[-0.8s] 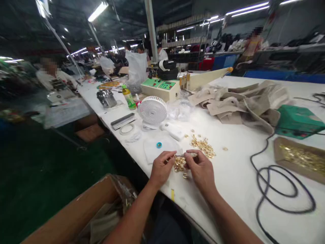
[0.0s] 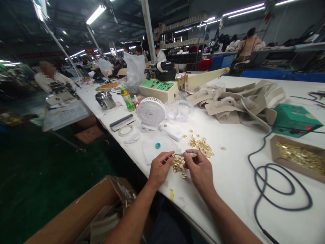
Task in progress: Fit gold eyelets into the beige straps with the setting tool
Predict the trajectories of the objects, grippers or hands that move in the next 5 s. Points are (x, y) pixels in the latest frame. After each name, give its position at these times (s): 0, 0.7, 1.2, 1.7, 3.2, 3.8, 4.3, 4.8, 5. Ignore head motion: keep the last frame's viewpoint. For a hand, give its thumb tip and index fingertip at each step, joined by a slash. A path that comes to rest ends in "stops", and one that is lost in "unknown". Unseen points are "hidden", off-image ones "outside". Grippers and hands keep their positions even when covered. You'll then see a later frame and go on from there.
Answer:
small pointed applicator tool: (188, 155) (188, 155) (217, 145) (231, 140) (199, 150) (185, 158) (185, 159) (185, 159) (188, 157)
left hand: (174, 158)/(175, 153) (174, 158)/(176, 153) (180, 162)/(183, 158) (203, 150)/(203, 150) (175, 151)/(175, 153) (173, 161)/(171, 154) (174, 163)/(170, 151) stops
right hand: (185, 152)/(186, 153) (185, 153)/(185, 153) (215, 141)/(213, 142) (234, 137)/(229, 138) (199, 147)/(198, 147) (183, 156)/(185, 156) (182, 157)/(184, 157) (181, 158)/(184, 162) (183, 156)/(185, 161)

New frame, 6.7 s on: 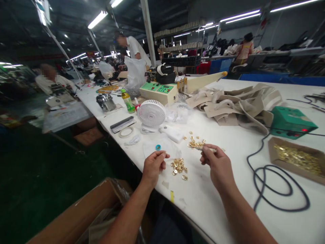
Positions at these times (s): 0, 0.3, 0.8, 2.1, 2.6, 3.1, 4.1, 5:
small pointed applicator tool: (206, 149) (177, 150) (165, 148) (188, 160) stops
gold eyelet: (166, 153) (166, 160) (163, 160) (176, 163) stops
left hand: (166, 153)/(165, 154) (165, 159)/(166, 157) (162, 162)/(164, 160) (177, 165)/(175, 162) stops
right hand: (204, 147)/(204, 147) (173, 151)/(176, 149) (162, 149)/(162, 149) (185, 157)/(185, 159) (186, 157)/(186, 161) (184, 158)/(185, 162) stops

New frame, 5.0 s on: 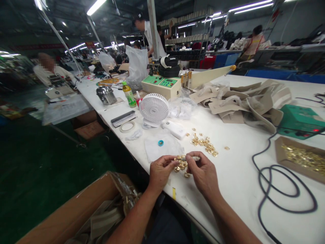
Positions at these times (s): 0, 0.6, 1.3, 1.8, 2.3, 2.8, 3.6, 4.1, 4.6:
small pointed applicator tool: (191, 158) (190, 158) (200, 152) (232, 143) (220, 146) (189, 159) (188, 159) (189, 159) (191, 161)
gold eyelet: hidden hidden hidden hidden (197, 141) (171, 158) (171, 158) (173, 160) (175, 161)
left hand: (179, 161)/(176, 158) (179, 162)/(176, 159) (184, 164)/(181, 163) (199, 143)/(199, 144) (198, 144)/(198, 143) (171, 158)/(170, 157) (172, 159)/(171, 158) (173, 159)/(172, 159) (177, 161)/(175, 161)
right hand: (187, 155)/(187, 159) (186, 155)/(186, 159) (201, 146)/(198, 152) (234, 137)/(229, 142) (223, 142)/(222, 144) (189, 156)/(188, 158) (185, 156)/(186, 158) (185, 154)/(186, 162) (189, 160)/(186, 162)

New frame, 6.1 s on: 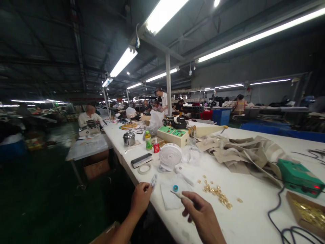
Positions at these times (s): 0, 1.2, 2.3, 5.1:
small pointed applicator tool: (181, 197) (169, 243) outside (165, 168)
crumpled white wipe: (153, 182) (159, 239) (149, 224) (160, 164)
left hand: (154, 183)/(152, 188) (159, 233)/(164, 232) (147, 215)/(147, 227) unknown
right hand: (184, 195)/(181, 193) outside outside (258, 158)/(262, 157)

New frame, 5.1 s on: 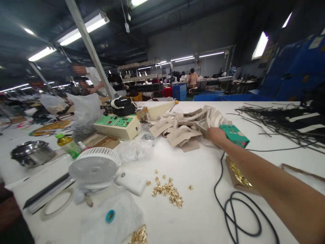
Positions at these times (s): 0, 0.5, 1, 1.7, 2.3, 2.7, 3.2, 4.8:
beige strap panel with handle: (213, 123) (195, 143) (205, 186) hidden hidden outside hidden hidden
right hand: (204, 136)/(207, 134) (190, 154)/(188, 154) (216, 196)/(213, 196) outside outside (184, 215)/(181, 210) (178, 220)/(177, 215) unknown

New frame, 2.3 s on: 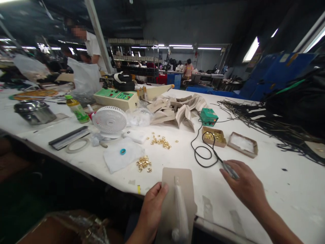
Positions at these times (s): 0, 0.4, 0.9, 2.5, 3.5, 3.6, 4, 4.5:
beige strap panel with handle: (178, 205) (177, 202) (175, 205) (190, 217) (194, 230) (195, 230) (193, 230) (204, 243)
grey corded electric screwdriver: (240, 180) (245, 185) stops
gold eyelet: hidden (169, 148) (168, 148) (192, 192) (195, 211) (194, 210) (193, 211) hidden
left hand: (170, 184)/(173, 185) (168, 189)/(172, 191) (165, 196)/(171, 202) unknown
right hand: (221, 170)/(222, 164) (170, 149)/(168, 149) (167, 151)/(166, 150) (191, 196)/(190, 194) (200, 215)/(200, 209) (200, 216)/(199, 210) (198, 214)/(197, 218) (195, 235)/(193, 217)

